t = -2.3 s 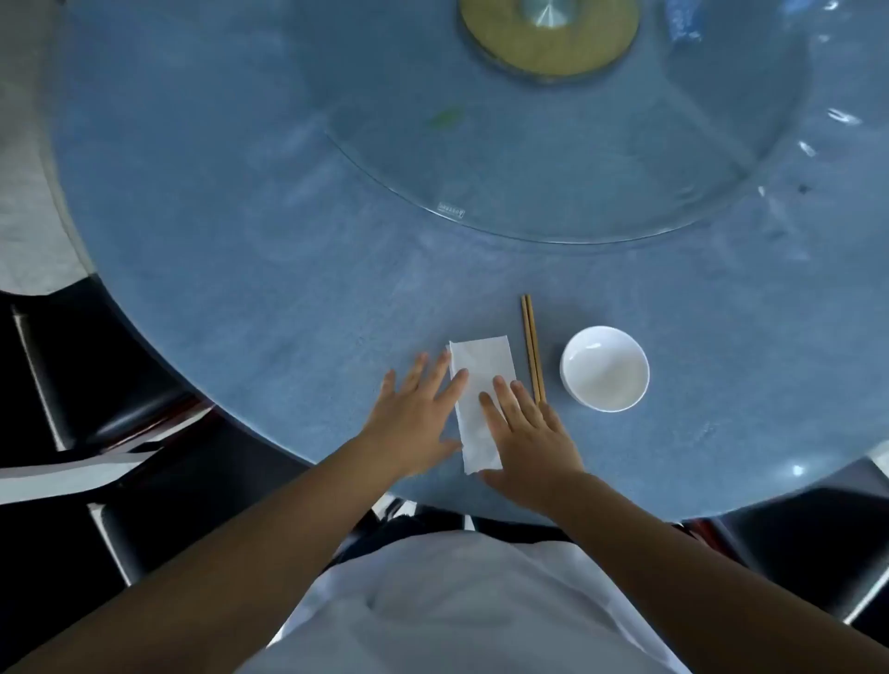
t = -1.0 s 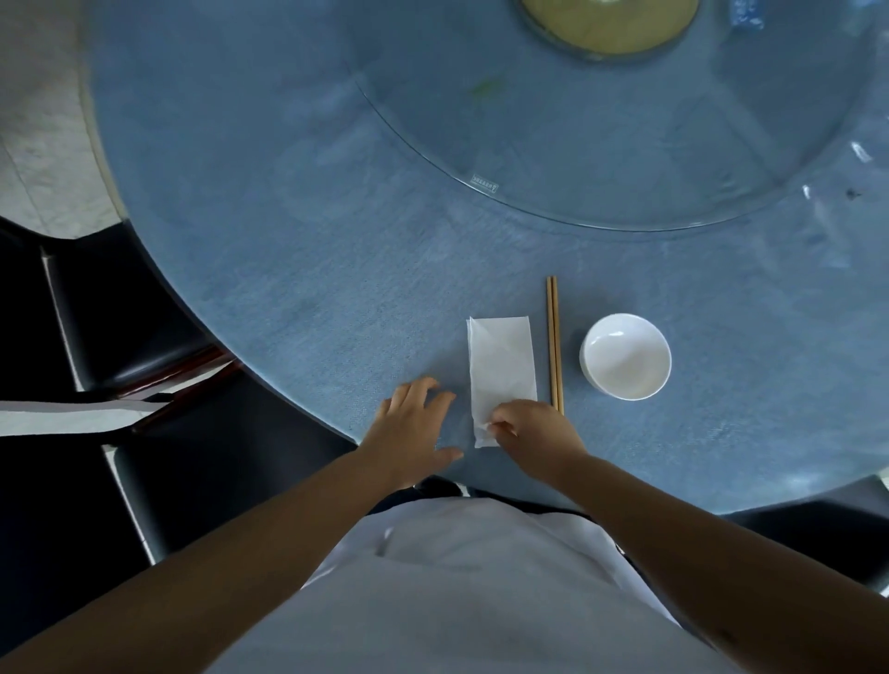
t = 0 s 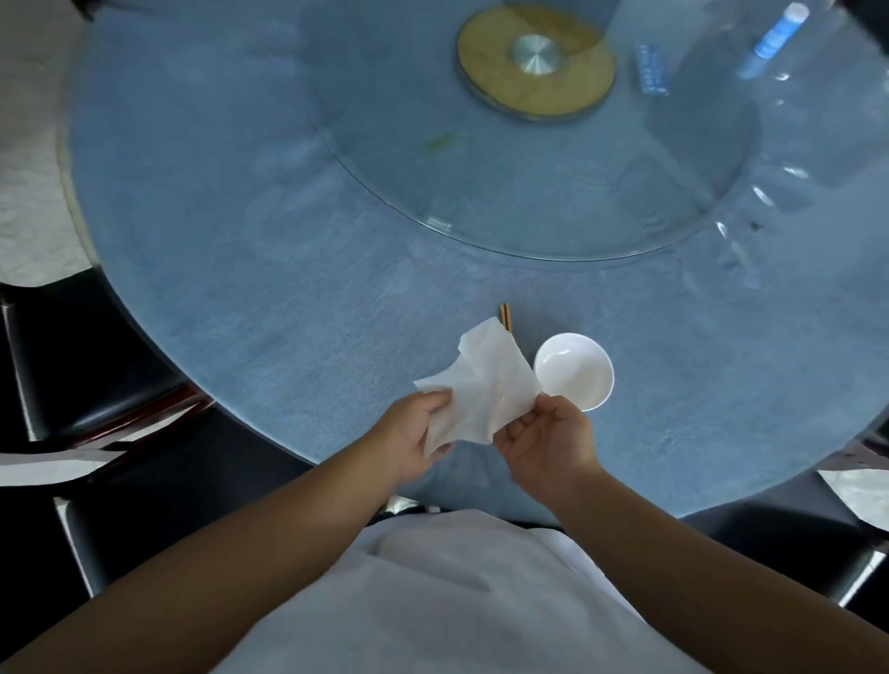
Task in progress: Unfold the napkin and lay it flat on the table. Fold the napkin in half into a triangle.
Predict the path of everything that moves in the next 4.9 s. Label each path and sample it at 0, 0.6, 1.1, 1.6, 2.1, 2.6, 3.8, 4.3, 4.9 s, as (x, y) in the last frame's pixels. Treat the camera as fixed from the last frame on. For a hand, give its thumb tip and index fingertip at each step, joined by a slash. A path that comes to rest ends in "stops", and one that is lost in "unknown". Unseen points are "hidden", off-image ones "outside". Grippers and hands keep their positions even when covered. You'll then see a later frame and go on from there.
white paper napkin: (481, 389) (423, 410) (423, 418) (420, 378) stops
left hand: (453, 396)/(459, 395) (380, 417)/(380, 403) (381, 373)/(374, 380) (368, 333)/(357, 349) (365, 335)/(349, 316) (356, 402)/(340, 388) (409, 383)/(385, 340) (384, 398)/(342, 331) (366, 422)/(361, 436)
right hand: (528, 399)/(511, 384) (475, 434)/(475, 443) (470, 401)/(488, 409) (472, 358)/(476, 368) (462, 359)/(467, 364) (459, 390)/(475, 372) (411, 382)/(411, 343) (436, 333)/(455, 293) (457, 316)/(453, 314)

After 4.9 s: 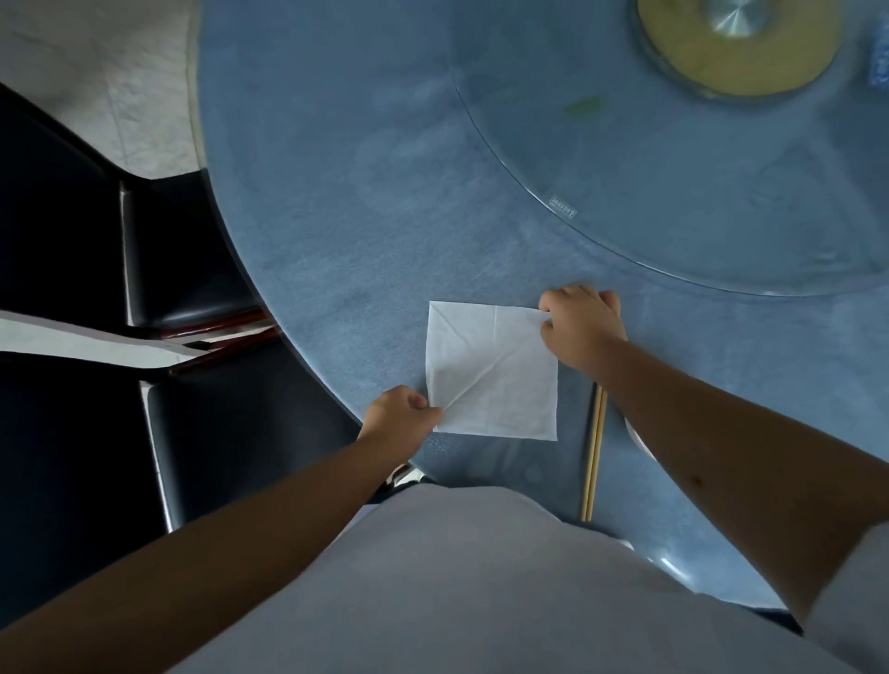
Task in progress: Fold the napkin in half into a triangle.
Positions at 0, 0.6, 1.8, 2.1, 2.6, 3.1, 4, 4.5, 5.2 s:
white paper napkin: (493, 370) (482, 367) (468, 377) (468, 378) (469, 375) (471, 380) (472, 406) stops
left hand: (433, 410)/(425, 421) (407, 395)/(411, 397) (402, 348)/(397, 349) (431, 336)/(420, 322) (435, 326)/(429, 331) (435, 346)/(438, 341) (430, 444)/(432, 421) (440, 458)/(430, 397) (415, 439)/(388, 386)
right hand: (555, 320)/(551, 316) (538, 320)/(539, 312) (536, 357)/(546, 366) (510, 343)/(518, 330) (491, 336)/(495, 320) (495, 341)/(500, 337) (513, 424)/(505, 412) (478, 442)/(480, 377) (508, 412)/(530, 362)

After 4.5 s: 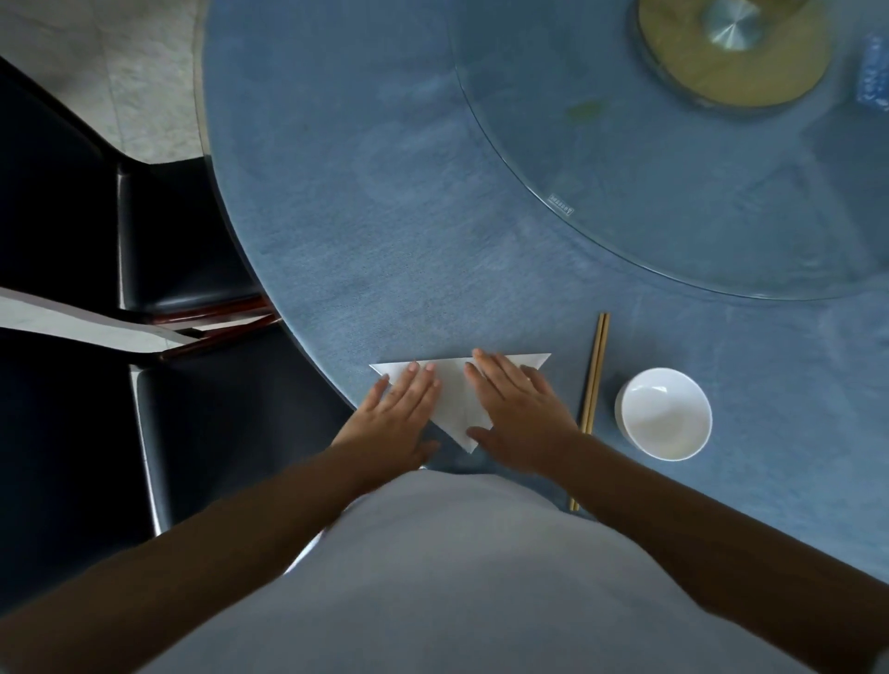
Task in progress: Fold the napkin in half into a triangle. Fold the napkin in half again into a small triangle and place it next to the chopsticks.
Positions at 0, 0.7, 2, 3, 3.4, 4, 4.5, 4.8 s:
white paper napkin: (463, 392) (463, 392) (463, 392) (464, 387) (458, 384) (428, 348) (457, 360) (465, 361)
left hand: (433, 445)/(425, 385) (408, 426)/(383, 373) (393, 367)/(385, 350) (385, 357)/(392, 351) (384, 357)/(394, 358) (393, 302)/(388, 299) (462, 277)/(454, 284) (468, 287)/(468, 271)
right hand: (471, 430)/(475, 366) (501, 402)/(524, 354) (523, 370)/(528, 343) (534, 353)/(532, 356) (532, 358)/(528, 357) (497, 376)/(522, 386) (491, 432)/(507, 444) (487, 426)/(499, 415)

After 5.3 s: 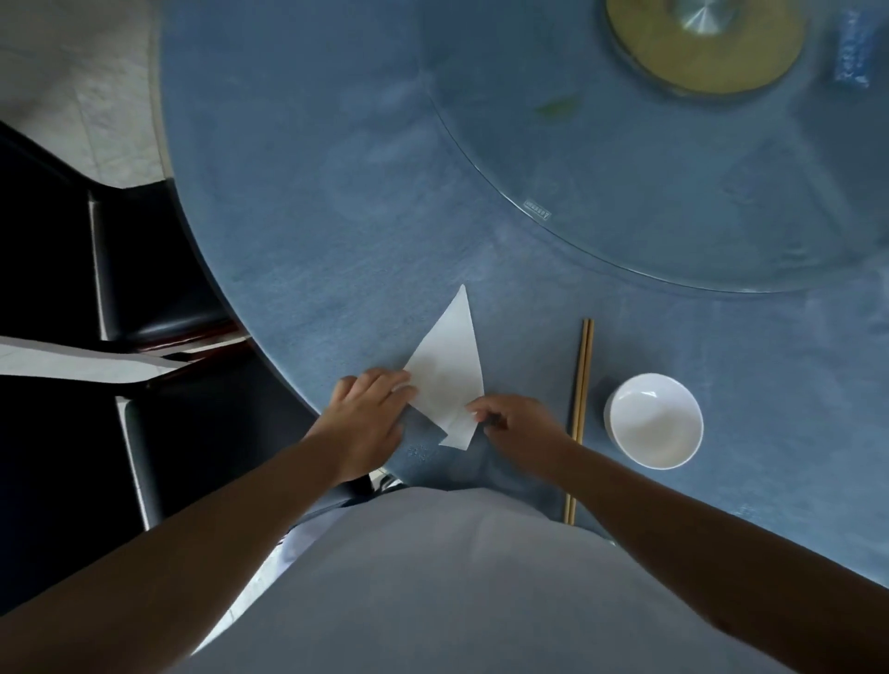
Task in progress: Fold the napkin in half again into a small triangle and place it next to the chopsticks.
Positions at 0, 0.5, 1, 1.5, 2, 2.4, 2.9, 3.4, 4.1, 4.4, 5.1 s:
white paper napkin: (447, 374) (447, 375) (444, 362) (448, 351) stops
left hand: (394, 431)/(408, 393) (392, 439)/(407, 400) (413, 418)/(410, 385) (400, 395)/(396, 393) (399, 381)/(394, 382) (403, 378)/(393, 383) (402, 389)/(392, 368) (416, 466)/(397, 402) (432, 448)/(412, 384) (430, 446)/(408, 386) (414, 454)/(398, 389)
right hand: (497, 429)/(465, 413) (486, 427)/(482, 432) (468, 382)/(469, 379) (461, 321)/(467, 325) (466, 308)/(473, 319) (463, 307)/(473, 317) (465, 302)/(481, 317) (437, 376)/(447, 324) (437, 359)/(443, 309) (436, 357)/(445, 304) (476, 338)/(501, 294)

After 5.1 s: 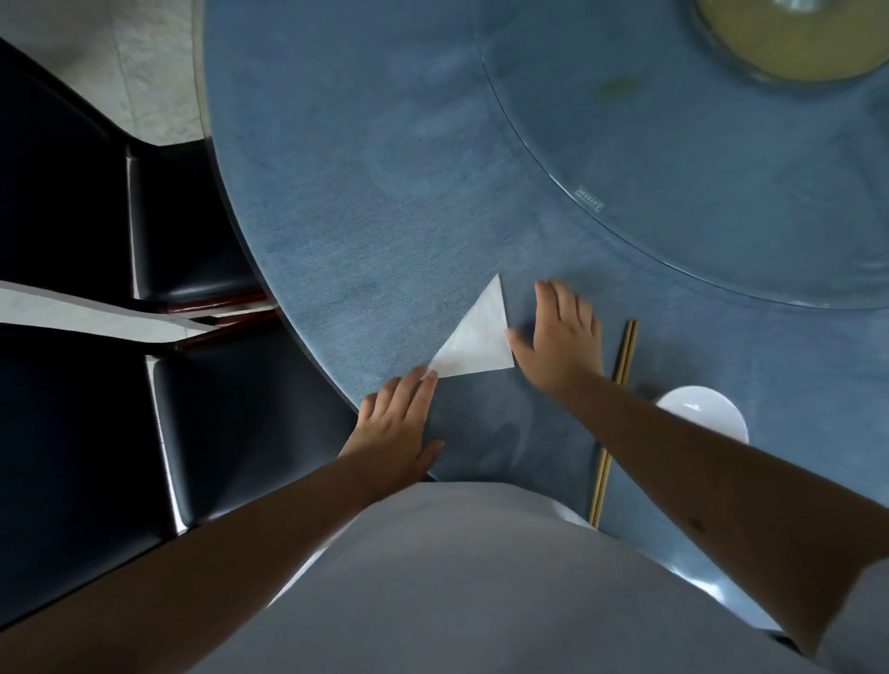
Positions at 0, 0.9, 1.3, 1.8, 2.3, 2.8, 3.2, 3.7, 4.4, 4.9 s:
white paper napkin: (479, 341) (478, 344) (481, 342) (486, 337) (481, 327) (481, 340) (466, 356) (481, 397) (536, 439) (552, 425)
left hand: (438, 445)/(426, 378) (427, 391)/(427, 375) (448, 391)/(440, 361) (492, 391)/(487, 345) (484, 345)/(492, 335) (444, 318)/(471, 307) (435, 330)/(463, 319) (475, 340)/(493, 353) (561, 396)/(565, 403) (574, 383)/(573, 387)
right hand: (511, 332)/(541, 288) (516, 365)/(517, 382) (512, 362)/(514, 379) (510, 364)/(516, 381) (511, 344)/(513, 369) (467, 360)/(461, 356) (466, 388)/(469, 402) (491, 434)/(491, 445) (543, 483)/(536, 498) (563, 487)/(548, 502)

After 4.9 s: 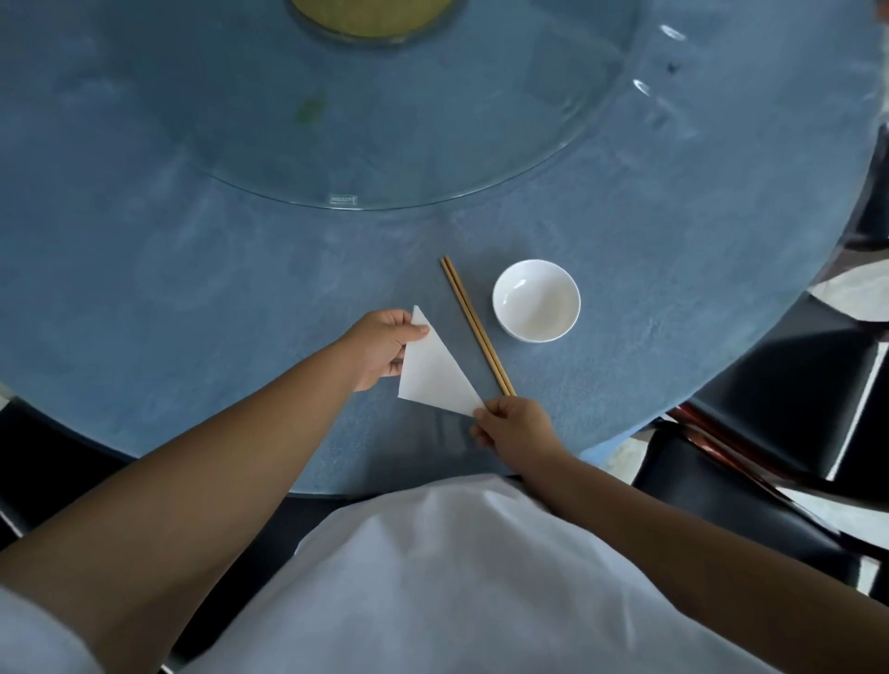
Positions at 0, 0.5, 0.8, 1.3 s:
left hand: (426, 331)/(426, 334) (432, 312)/(426, 320) (429, 300)/(427, 311) (438, 352)/(440, 312)
right hand: (479, 410)/(476, 431) (478, 406)/(476, 430) (476, 407)/(477, 430) (489, 424)/(477, 397)

